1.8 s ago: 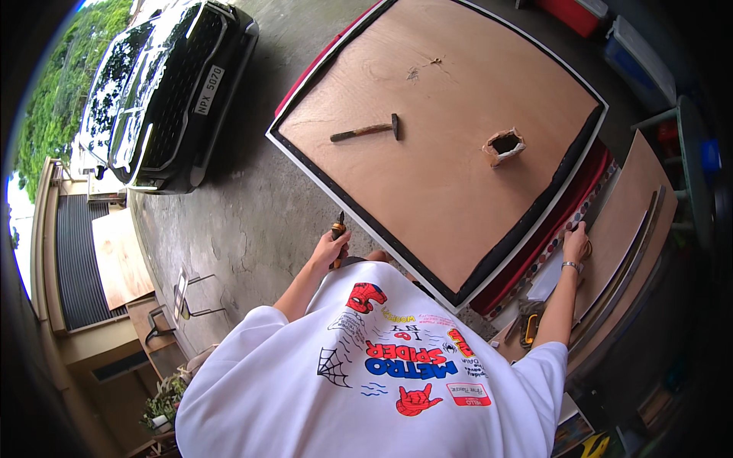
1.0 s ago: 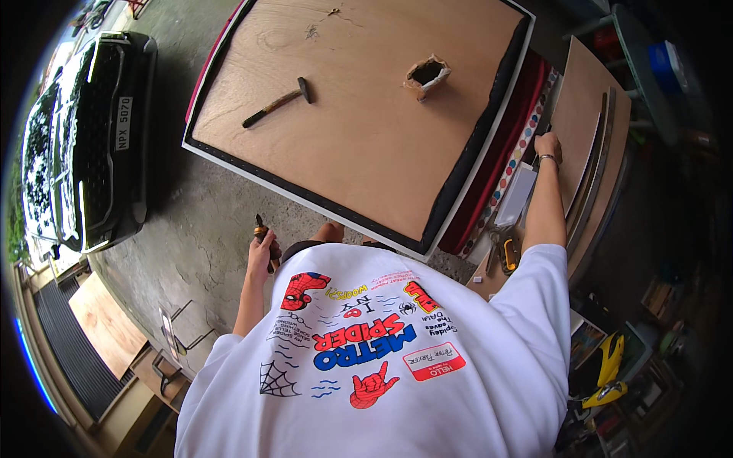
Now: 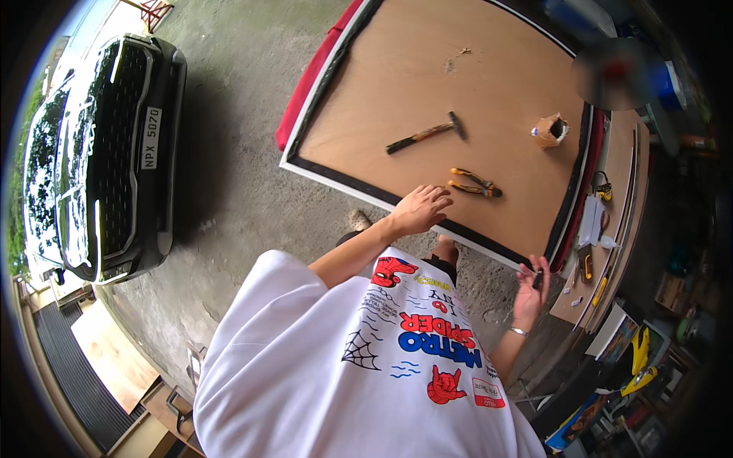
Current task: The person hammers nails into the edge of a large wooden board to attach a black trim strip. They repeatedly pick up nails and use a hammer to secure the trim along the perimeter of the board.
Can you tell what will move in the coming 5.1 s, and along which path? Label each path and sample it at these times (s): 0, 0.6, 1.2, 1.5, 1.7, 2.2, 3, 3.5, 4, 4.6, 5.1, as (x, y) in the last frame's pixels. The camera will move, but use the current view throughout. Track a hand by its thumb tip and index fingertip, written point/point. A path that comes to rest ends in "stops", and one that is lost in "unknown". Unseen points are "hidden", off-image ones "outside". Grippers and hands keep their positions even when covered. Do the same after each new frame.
black-handled screwdriver: (537, 278) (387, 126) (297, 177) (285, 168) (281, 161) (274, 145) stops
left hand: (442, 217)/(449, 201) (233, 225)/(235, 224) (201, 141)/(203, 141) (264, 73)/(269, 72) (296, 87)/(304, 87) (305, 146)/(320, 157) (306, 145)/(320, 157) (308, 145)/(320, 157) (298, 140)/(299, 142) (303, 142)/(302, 145) (312, 143)/(314, 145)
right hand: (535, 277)/(543, 257) (387, 124)/(379, 128) (293, 172)/(299, 173) (284, 167)/(289, 172) (278, 160)/(280, 164) (273, 144)/(274, 146) (271, 143)/(272, 144) (279, 142)/(280, 145) (276, 148)/(278, 149) (270, 149)/(272, 153) (270, 145)/(273, 147)

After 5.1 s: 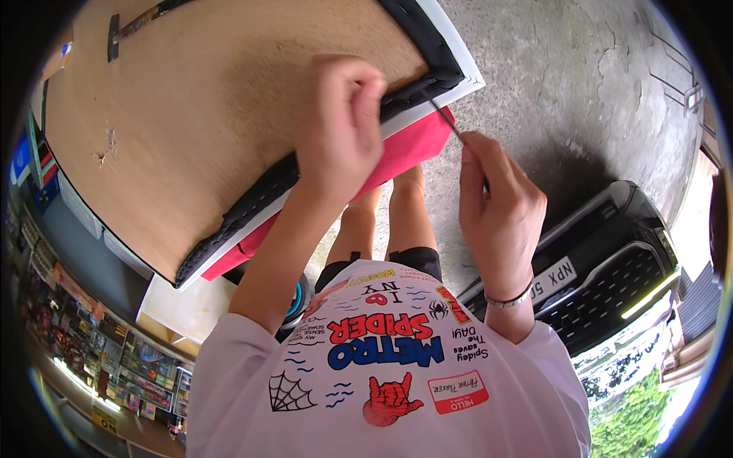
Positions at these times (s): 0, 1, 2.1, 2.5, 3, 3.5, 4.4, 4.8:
black-handled screwdriver: (465, 141) (438, 141) (477, 135) (477, 124) (464, 117) (467, 105) (463, 124) (457, 102)
left hand: (373, 78)/(370, 72) (376, 99)/(369, 102) (388, 118)/(387, 113) (372, 110)/(377, 101) (386, 107)/(384, 104) (384, 111)/(387, 105) (379, 112)/(376, 109) (377, 108)/(380, 104)
right hand: (468, 154)/(466, 144) (438, 155)/(442, 146) (473, 145)/(476, 137) (479, 140)/(482, 127) (466, 125)/(464, 116) (466, 110)/(467, 105) (449, 108)/(446, 86) (454, 96)/(444, 82)

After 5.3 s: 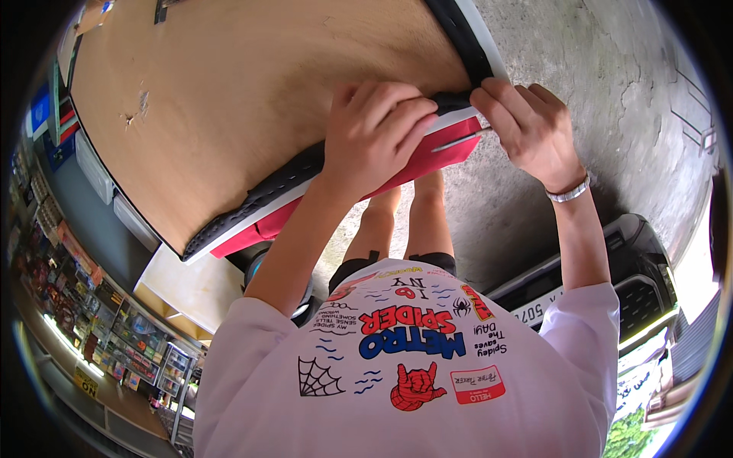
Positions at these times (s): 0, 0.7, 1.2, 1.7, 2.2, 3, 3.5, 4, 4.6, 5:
orange and black cutting pliers: hidden hidden hidden hidden hidden hidden hidden outside (462, 130) (449, 124)
black-handled screwdriver: (483, 132) (463, 43) (445, 121) (464, 141) (452, 123) (310, 22) (247, 80) stops
left hand: (424, 114)/(425, 107) (410, 117)/(401, 111) (405, 116)/(396, 105) (417, 114)/(413, 105) (420, 119)/(411, 109) (413, 118)/(408, 119) (430, 118)/(425, 115) (421, 118)/(417, 122) (409, 114)/(407, 118) (407, 112)/(406, 115)
right hand: (493, 113)/(484, 94) (442, 64)/(438, 44) (457, 111)/(442, 96) (458, 114)/(446, 104) (454, 108)/(447, 96) (320, 34)/(324, 16) outside unknown

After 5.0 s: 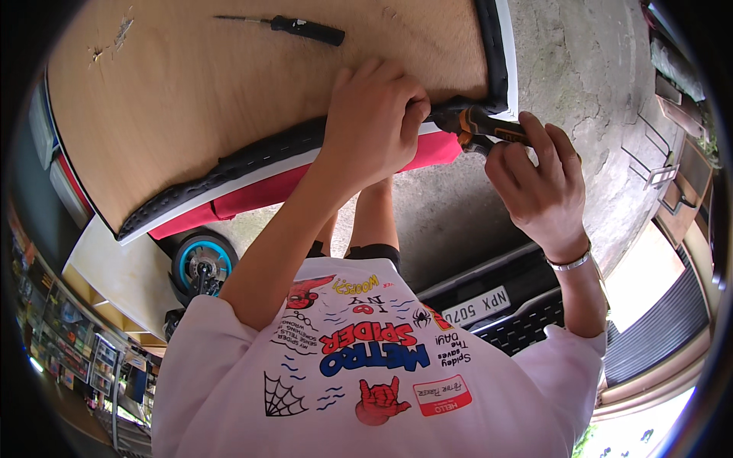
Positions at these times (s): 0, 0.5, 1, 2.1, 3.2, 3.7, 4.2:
orange and black cutting pliers: (479, 127) (474, 136) (470, 139) (513, 129) (475, 153) (441, 161) (437, 172)
left hand: (419, 105)/(416, 108) (424, 101)/(419, 102) (423, 106)/(419, 101) (423, 111)/(433, 105) outside (396, 103)/(383, 99) (395, 111)/(384, 109)
right hand: (499, 156)/(504, 153) (468, 159)/(490, 151) (460, 158)/(484, 152) (495, 144)/(503, 147) (447, 173)/(468, 177) (422, 185)/(443, 185) (415, 195)/(429, 199)

